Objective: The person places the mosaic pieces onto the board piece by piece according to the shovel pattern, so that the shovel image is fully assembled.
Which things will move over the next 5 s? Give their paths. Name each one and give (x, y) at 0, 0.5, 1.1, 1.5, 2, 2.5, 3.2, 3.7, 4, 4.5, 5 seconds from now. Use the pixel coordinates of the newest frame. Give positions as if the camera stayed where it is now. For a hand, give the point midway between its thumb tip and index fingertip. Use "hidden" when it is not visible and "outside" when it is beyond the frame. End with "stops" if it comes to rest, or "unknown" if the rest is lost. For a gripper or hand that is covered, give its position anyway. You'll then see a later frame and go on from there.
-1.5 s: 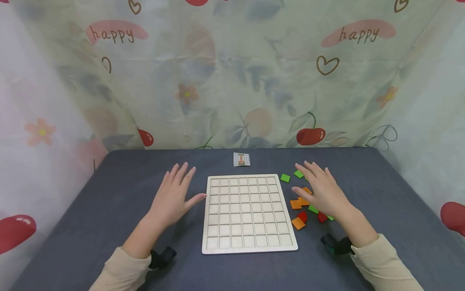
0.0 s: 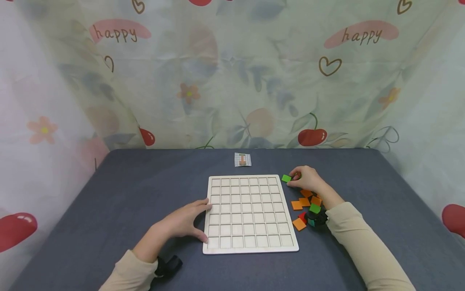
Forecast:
green square tile: (286, 179) (287, 178) (281, 175) (272, 177) (260, 180) (254, 180) stops
right hand: (287, 179) (287, 178) (282, 175) (273, 177) (261, 179) (256, 179) (255, 180) (281, 172) (298, 173) stops

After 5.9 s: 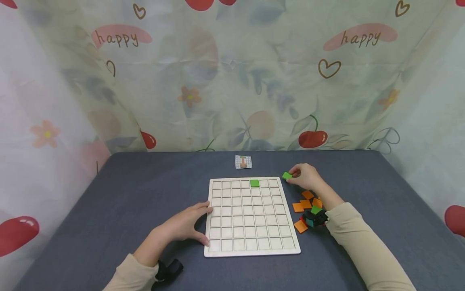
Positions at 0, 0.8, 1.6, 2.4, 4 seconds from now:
green square tile: (287, 175) (256, 181) (246, 182) stops
right hand: (286, 176) (256, 181) (245, 181) (259, 175) (309, 180)

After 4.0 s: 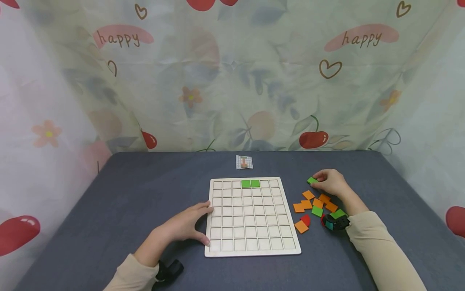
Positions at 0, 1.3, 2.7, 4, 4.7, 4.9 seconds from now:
green square tile: (312, 181) (278, 181) (238, 183) stops
right hand: (309, 181) (276, 181) (236, 181) (274, 175) (302, 191) (305, 193)

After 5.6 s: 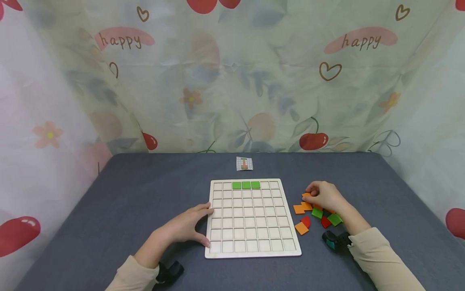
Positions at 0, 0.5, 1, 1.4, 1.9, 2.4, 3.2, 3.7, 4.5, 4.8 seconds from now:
orange square tile: (307, 196) (305, 193) (294, 189) (283, 190) (268, 190) (259, 188) (248, 191) stops
right hand: (302, 195) (301, 192) (290, 187) (279, 189) (266, 190) (256, 189) (245, 190) (244, 191) (270, 185) (287, 191)

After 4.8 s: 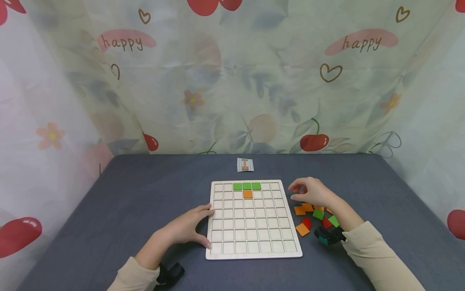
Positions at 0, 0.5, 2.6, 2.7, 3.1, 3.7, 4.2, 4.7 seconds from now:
orange square tile: (307, 207) (307, 207) (288, 197) (286, 198) (280, 198) (271, 199) (261, 199) (255, 200)
right hand: (288, 192) (304, 206) (285, 197) (283, 198) (278, 198) (268, 199) (259, 199) (253, 200)

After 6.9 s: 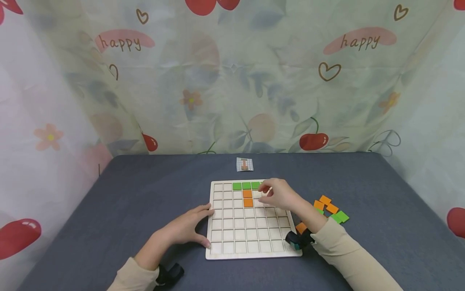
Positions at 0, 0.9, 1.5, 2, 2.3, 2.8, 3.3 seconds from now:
orange square tile: (298, 211) (298, 211) (299, 209) (297, 202) (292, 200) (284, 203) (270, 206)
right hand: (258, 194) (298, 207) (299, 208) (297, 202) (293, 201) (284, 202) (271, 205)

